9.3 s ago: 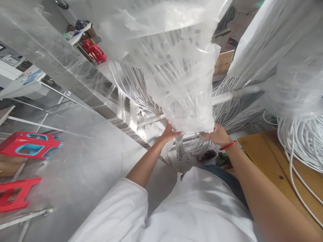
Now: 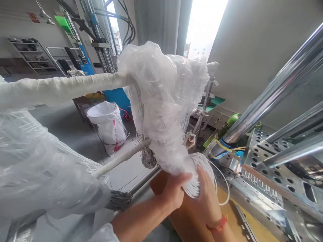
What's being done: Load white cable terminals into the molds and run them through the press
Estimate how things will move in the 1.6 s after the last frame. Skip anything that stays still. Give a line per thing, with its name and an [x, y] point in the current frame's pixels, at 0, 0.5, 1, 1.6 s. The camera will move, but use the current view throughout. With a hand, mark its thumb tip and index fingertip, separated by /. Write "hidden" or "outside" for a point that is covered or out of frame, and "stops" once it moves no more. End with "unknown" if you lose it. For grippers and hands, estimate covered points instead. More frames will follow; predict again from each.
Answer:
plastic-wrapped white cable bundle: [161, 124] [170, 100] [153, 97] [158, 103]
left hand: [187, 174]/[187, 163] [215, 128]/[213, 123] [165, 139]/[164, 134] [135, 157]/[138, 150]
right hand: [189, 193]/[198, 169] [216, 118]/[218, 111] [209, 134]/[204, 131] [163, 155]/[162, 154]

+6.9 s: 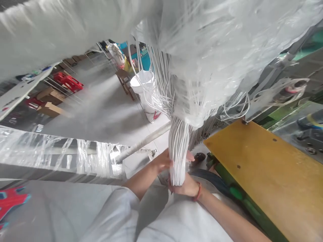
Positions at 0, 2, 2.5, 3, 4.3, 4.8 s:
plastic-wrapped white cable bundle: [189, 94] [200, 114] [223, 126] [226, 123] [211, 112] [211, 112]
small bunch of white cables: hidden hidden hidden hidden outside [313, 238]
left hand: [174, 168]/[188, 156] outside unknown

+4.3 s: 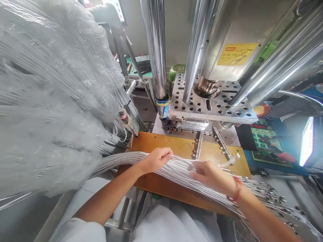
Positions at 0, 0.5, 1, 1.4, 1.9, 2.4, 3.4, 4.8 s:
slim metal mold bar: [198, 145] [198, 145] [198, 145] [198, 145] [189, 142] [195, 147] [195, 149] [195, 149]
small bunch of white cables: [169, 159] [165, 202] [168, 201] [173, 199] [173, 188] [177, 184] [178, 187] [175, 186]
left hand: [170, 155]/[169, 161] [195, 184]/[193, 191] [194, 181]/[192, 188] [193, 176]/[196, 181] [190, 160]/[190, 164] [197, 160]/[196, 161] [196, 162]/[196, 167] [186, 150]/[187, 152]
right hand: [196, 174]/[197, 173] [199, 170]/[196, 170] [208, 164]/[198, 159] [204, 156]/[201, 152] [198, 153]/[199, 150] [205, 159]/[203, 155] [203, 162]/[200, 158] [203, 163]/[201, 158]

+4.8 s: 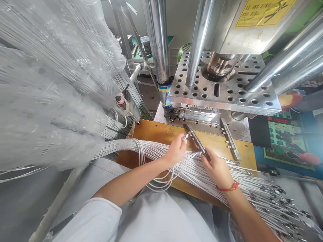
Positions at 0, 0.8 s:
left hand: [186, 141]/[187, 143] [192, 150]/[193, 153]

